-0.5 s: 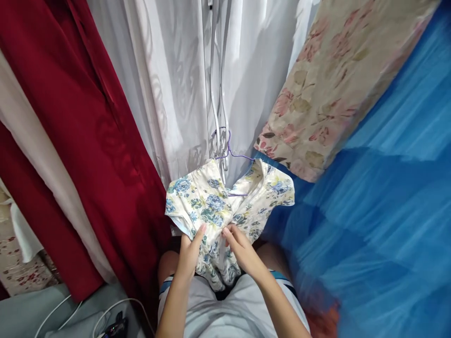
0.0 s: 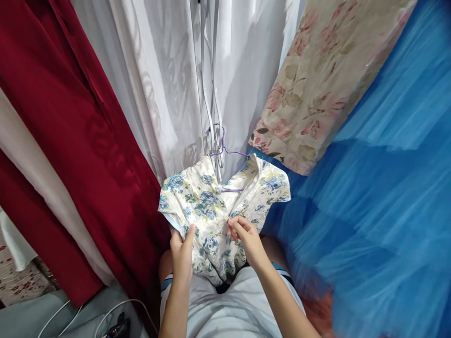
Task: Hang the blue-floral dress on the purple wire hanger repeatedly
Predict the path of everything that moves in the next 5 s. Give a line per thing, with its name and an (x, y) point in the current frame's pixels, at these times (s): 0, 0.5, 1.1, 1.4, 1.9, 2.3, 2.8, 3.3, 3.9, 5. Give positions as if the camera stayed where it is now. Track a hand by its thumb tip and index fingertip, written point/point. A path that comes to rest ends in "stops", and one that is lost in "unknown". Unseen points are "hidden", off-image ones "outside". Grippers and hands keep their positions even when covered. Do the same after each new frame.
white dress with blue floral print: (218, 216) (228, 210) (226, 210) (224, 206) (228, 211) (228, 213) (225, 216) (223, 208) (241, 210) (262, 229)
left hand: (193, 226)/(184, 217) (234, 231)/(234, 234) (236, 233)/(235, 240) (242, 241)/(243, 247) (221, 193)/(221, 184) (227, 171)/(227, 175) (219, 167)/(220, 172) (169, 161)/(172, 166) (210, 203)/(211, 206) (250, 206)/(258, 200)
right hand: (229, 220)/(231, 232) (229, 214)/(236, 226) (234, 205)/(238, 217) (231, 179)/(236, 190) (233, 170)/(234, 177) (231, 174)/(234, 183) (225, 181)/(231, 190) (227, 200)/(232, 210) (258, 204)/(258, 212) (259, 222)/(257, 214)

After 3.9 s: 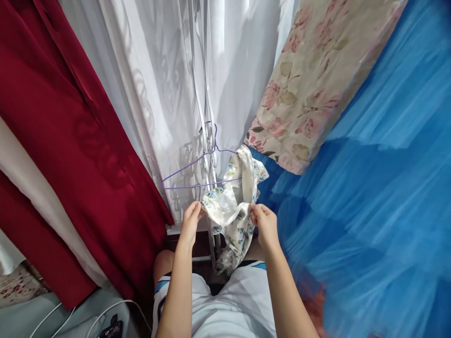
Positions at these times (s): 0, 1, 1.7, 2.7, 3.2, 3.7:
white dress with blue floral print: (234, 211) (255, 230) (248, 240) (204, 223) (220, 213) (214, 212)
left hand: (202, 204)/(204, 207) (243, 206)/(252, 200) (249, 223)/(250, 222) (187, 164)/(189, 160) (177, 164)/(175, 162) (180, 166)/(181, 165)
right hand: (251, 205)/(251, 213) (250, 224)/(249, 216) (244, 219)/(243, 220) (238, 191)/(233, 182) (264, 177)/(262, 182) (259, 169)/(243, 176)

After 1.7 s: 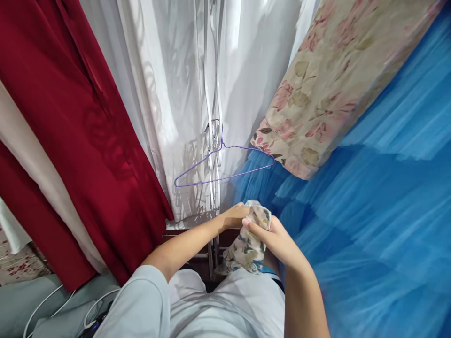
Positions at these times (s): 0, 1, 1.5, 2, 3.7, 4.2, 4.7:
white dress with blue floral print: (248, 242) (205, 221) (221, 213) (216, 211) hidden (196, 220) (206, 220)
purple wire hanger: (223, 161) (221, 167) (217, 162) (216, 159) (203, 163) stops
left hand: (250, 225)/(252, 224) (192, 161)/(195, 157) (182, 160)/(181, 158) (185, 163)/(186, 162) unknown
right hand: (246, 220)/(245, 222) (241, 191)/(237, 182) (270, 179)/(267, 184) (266, 171)/(248, 177) (241, 267)/(226, 263) (216, 227)/(227, 235) (224, 230)/(229, 230)

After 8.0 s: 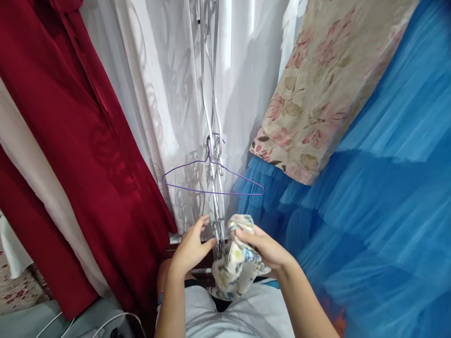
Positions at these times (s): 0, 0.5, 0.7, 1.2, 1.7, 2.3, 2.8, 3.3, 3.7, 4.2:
white dress with blue floral print: (236, 258) (261, 258) (238, 229) (221, 222) (219, 225) (214, 220) (167, 271) (223, 217) (226, 227) (220, 224)
purple wire hanger: (211, 177) (211, 177) (211, 177) (211, 177) (208, 174) (192, 164) (195, 199) (224, 158) (223, 172) (223, 172)
left hand: (219, 240)/(216, 223) (204, 253)/(195, 257) (199, 234)/(195, 241) (165, 198)/(167, 199) (184, 170)/(184, 167) (183, 166)/(181, 170) (221, 187)/(225, 193) (192, 221)/(190, 212) (199, 246)/(194, 235) (202, 256)/(198, 243)

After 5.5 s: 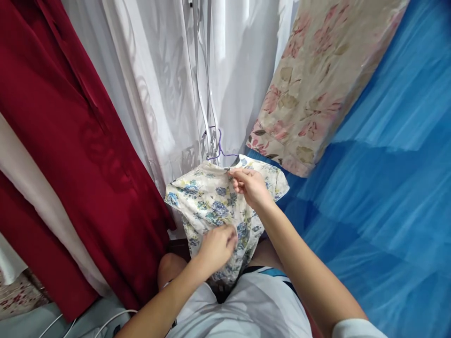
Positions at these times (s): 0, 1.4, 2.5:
white dress with blue floral print: (224, 211) (236, 222) (240, 242)
left hand: (236, 238)/(240, 236) (220, 201)/(222, 206) (202, 236)/(199, 240)
right hand: (230, 171)/(231, 176) (255, 222)/(256, 222) (254, 207)/(253, 207)

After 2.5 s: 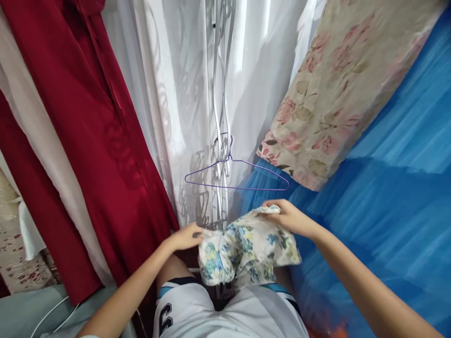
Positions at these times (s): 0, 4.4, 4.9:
white dress with blue floral print: (243, 249) hidden (211, 230)
right hand: (260, 214)/(258, 215) (233, 257)/(229, 255) (219, 234)/(222, 243)

